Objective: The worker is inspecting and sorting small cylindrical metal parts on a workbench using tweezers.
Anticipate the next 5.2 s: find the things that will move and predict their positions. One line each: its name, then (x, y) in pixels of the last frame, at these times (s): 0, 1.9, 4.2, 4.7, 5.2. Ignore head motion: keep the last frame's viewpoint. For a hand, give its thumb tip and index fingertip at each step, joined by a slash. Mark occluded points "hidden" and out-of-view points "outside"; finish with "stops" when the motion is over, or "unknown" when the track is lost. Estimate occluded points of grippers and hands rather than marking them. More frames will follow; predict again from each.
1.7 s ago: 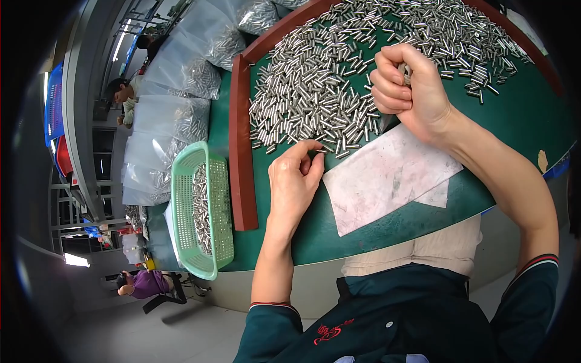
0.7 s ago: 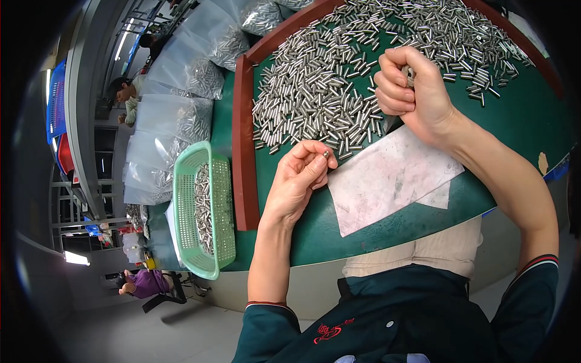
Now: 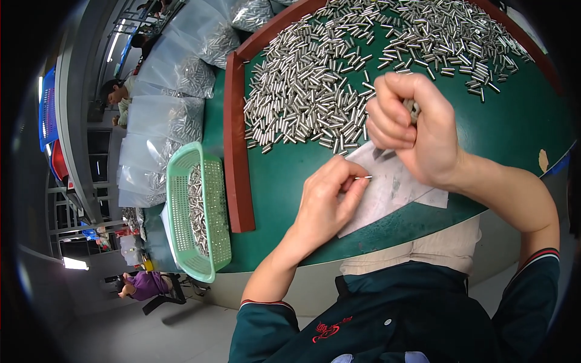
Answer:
metal hand tool with pointed blade: (402, 127) (394, 144) hidden (388, 142) (387, 141)
small steel cylindrical pin: (364, 178) (328, 156) (328, 158) hidden hidden
left hand: (359, 180)/(356, 177) (320, 157)/(334, 147) (319, 152)/(336, 152) (299, 144)/(308, 167) (338, 162)/(332, 158)
right hand: (387, 75)/(410, 120) (379, 95)/(404, 134) unknown

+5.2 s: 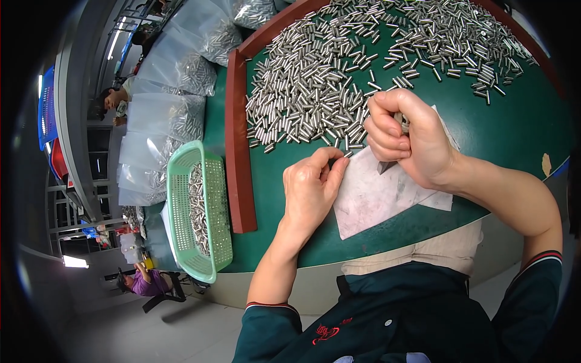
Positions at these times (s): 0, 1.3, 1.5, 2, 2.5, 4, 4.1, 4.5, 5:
small steel cylindrical pin: (348, 155) (328, 157) (327, 157) (343, 164) (361, 175) (365, 169) (364, 170) (365, 169) hidden
left hand: (342, 162)/(336, 158) (319, 157)/(328, 148) (318, 156)/(326, 145) (340, 170)/(337, 168) (353, 179)/(349, 178) stops

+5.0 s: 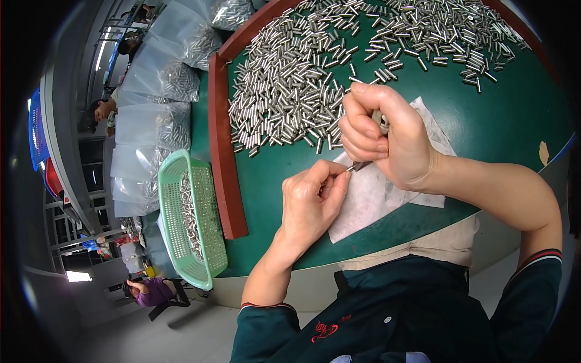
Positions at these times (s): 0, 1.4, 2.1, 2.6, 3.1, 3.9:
small steel cylindrical pin: (319, 146) (319, 146) (319, 146) (319, 146) (319, 146) (343, 169)

